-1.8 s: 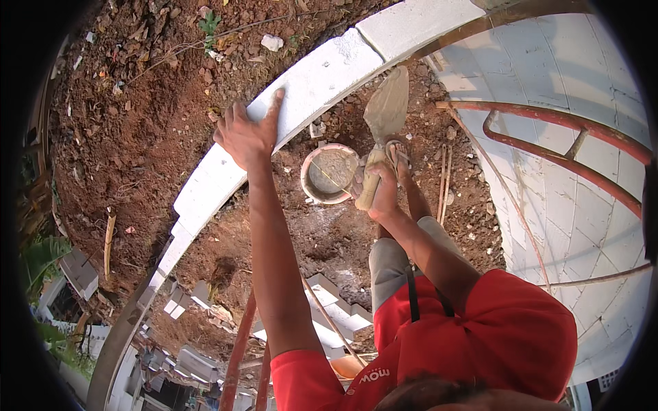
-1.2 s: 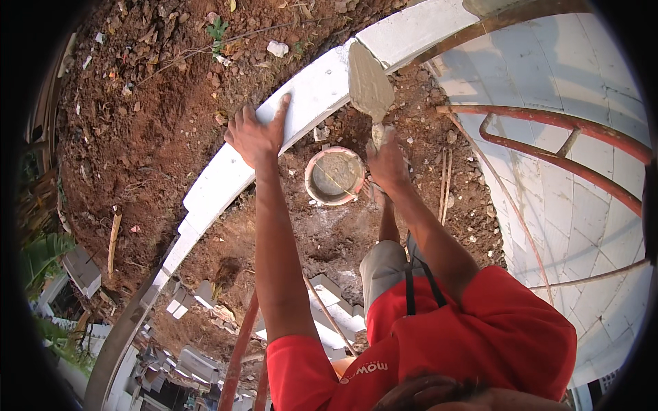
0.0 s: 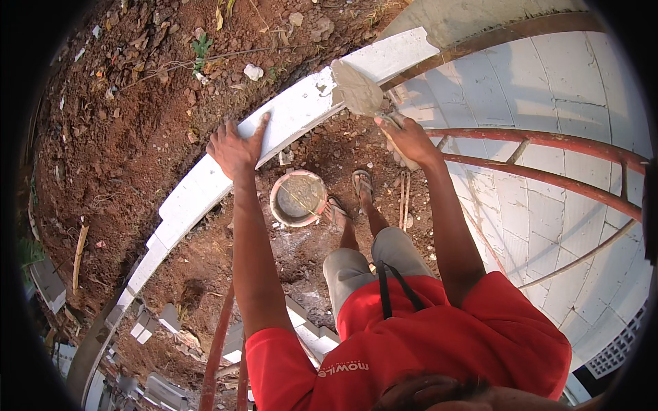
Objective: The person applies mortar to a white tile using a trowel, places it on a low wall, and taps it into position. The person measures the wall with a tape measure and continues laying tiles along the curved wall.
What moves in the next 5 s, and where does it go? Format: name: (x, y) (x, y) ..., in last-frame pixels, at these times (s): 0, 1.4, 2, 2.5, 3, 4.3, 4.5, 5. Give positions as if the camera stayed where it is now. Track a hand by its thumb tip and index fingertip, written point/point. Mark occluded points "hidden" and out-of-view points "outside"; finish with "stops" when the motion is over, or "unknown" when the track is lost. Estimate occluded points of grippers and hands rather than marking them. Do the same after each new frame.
mortar trowel with wooden handle: (375, 110) (445, 74) (371, 120) (364, 142) (389, 108) (324, 168) (311, 196) (304, 189)
left hand: (269, 118)/(228, 121) (266, 122)/(228, 129) (266, 123)/(228, 128) (268, 119)/(232, 127) (272, 118)/(232, 122) (371, 267)/(371, 276) (411, 287)/(409, 294) (366, 280)/(368, 279)
right hand: (380, 119)/(386, 121) (432, 97)/(440, 93) (364, 167)/(373, 147) (364, 184)/(367, 169) (395, 119)/(396, 129) (336, 163)/(336, 156) (315, 193)/(320, 190) (304, 182)/(309, 178)

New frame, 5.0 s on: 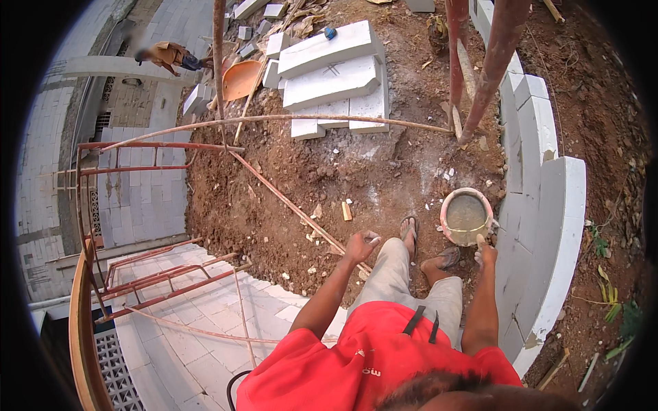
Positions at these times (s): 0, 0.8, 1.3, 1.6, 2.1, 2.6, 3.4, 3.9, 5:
mortar trowel with wooden handle: (480, 239) (483, 225) stops
blue tape measure with yellow blade: (330, 33) (330, 33) (330, 33) (330, 33) (330, 33) (329, 33) (365, 134) (378, 198) (465, 272)
left hand: (379, 239)/(375, 238) (241, 79)/(228, 75) (249, 82)/(235, 85) (238, 80)/(226, 84) (221, 75)/(216, 81) (223, 67)/(222, 75) (243, 84)/(235, 88) (244, 93)/(228, 89) (472, 259)/(466, 257)
right hand: (481, 241)/(479, 245) (418, 186)/(419, 192) (393, 89)/(397, 90) (355, 57)/(359, 47) (329, 42)/(330, 32) (332, 38)/(332, 29) (377, 130)/(375, 133) (391, 186)/(385, 195) (477, 260)/(470, 260)

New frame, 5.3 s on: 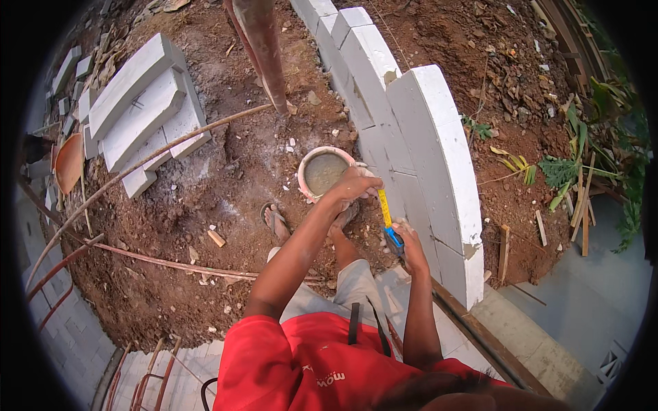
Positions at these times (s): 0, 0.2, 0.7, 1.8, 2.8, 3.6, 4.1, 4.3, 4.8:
blue tape measure with yellow blade: (394, 238) (409, 259) (412, 229) (405, 197) (406, 193) (406, 197) (395, 209) (391, 213) (395, 234)
left hand: (381, 181)/(377, 185) (358, 97)/(359, 97) (362, 68)/(360, 69) (367, 70)/(364, 72) (372, 86)/(372, 86) (380, 99)/(376, 95) (357, 110)/(355, 104) (354, 134)/(352, 128) (292, 175)/(293, 180)
right hand: (397, 221)/(390, 218) (404, 249)/(399, 245) (405, 219)/(404, 222) (409, 190)/(409, 194) (412, 185)/(412, 189) (413, 190)/(416, 192) (391, 197)/(389, 199) (386, 198)/(384, 202) (389, 219)/(386, 223)

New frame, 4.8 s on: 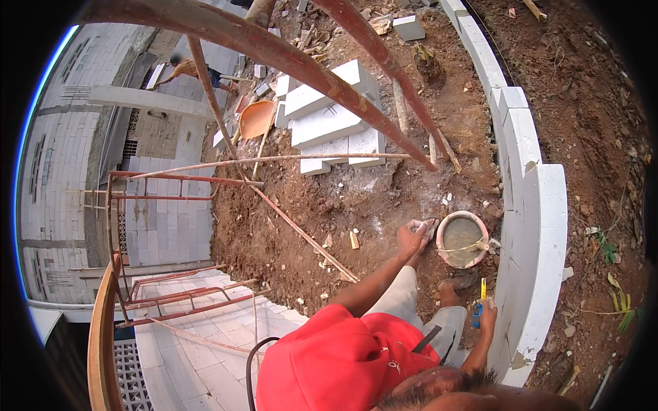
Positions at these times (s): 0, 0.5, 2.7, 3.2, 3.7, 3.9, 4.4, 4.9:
blue tape measure with yellow blade: (478, 314) (460, 324) (375, 106) (377, 116) (462, 224) (469, 297) (461, 316) (455, 286)
left hand: (426, 222)/(426, 226) (233, 112)/(219, 119) unknown
right hand: (483, 300)/(480, 302) (466, 308)/(463, 311) (326, 36)/(390, 26) (338, 45)/(388, 39) (457, 199)/(465, 202) (472, 280)/(474, 282) (459, 296)/(465, 298) (450, 269)/(461, 270)

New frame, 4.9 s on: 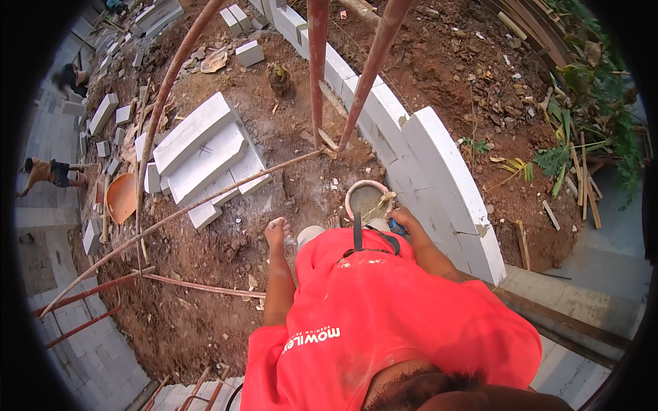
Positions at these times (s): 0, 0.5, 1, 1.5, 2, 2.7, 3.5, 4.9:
blue tape measure with yellow blade: (397, 227) (409, 246) (373, 194) (375, 207) (396, 200) (370, 196) (371, 196) (411, 232)
left hand: (282, 219)/(282, 218) (285, 247)/(286, 247) (343, 189)/(345, 183) (306, 189)/(295, 187) (127, 101)/(132, 97) (155, 85)/(152, 93) (154, 86)/(152, 92) (153, 76)/(161, 76)
right hand: (386, 217)/(392, 215) (398, 235)/(400, 237) (356, 201)/(359, 178) (357, 207)/(356, 192) (385, 179)/(384, 182) (359, 175)/(364, 181) (363, 174)/(367, 177) (395, 219)/(396, 216)

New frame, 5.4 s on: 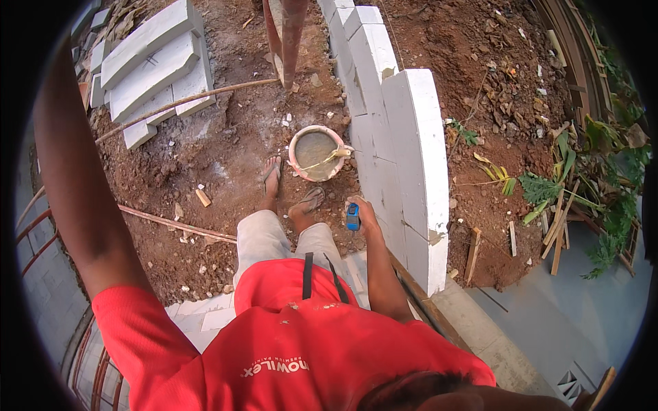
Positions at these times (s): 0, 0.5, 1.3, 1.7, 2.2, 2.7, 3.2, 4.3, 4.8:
mortar trowel with wooden handle: (338, 153) (338, 153) (338, 153) (338, 153) (344, 162) (367, 155) (363, 92) outside outside
pink mortar bucket: (317, 153) (317, 153) (317, 153) (317, 153) (324, 153) (345, 142) (339, 72) outside outside
blue tape measure with yellow blade: (353, 217) (314, 186) (314, 180) (314, 177) (322, 173) (337, 157) (330, 93) outside outside
right hand: (348, 198)/(347, 200) (323, 170)/(320, 171) (321, 165)/(315, 168) (320, 163)/(316, 165) (332, 160)/(328, 163) (352, 142)/(348, 145) (347, 79)/(342, 82) outside outside

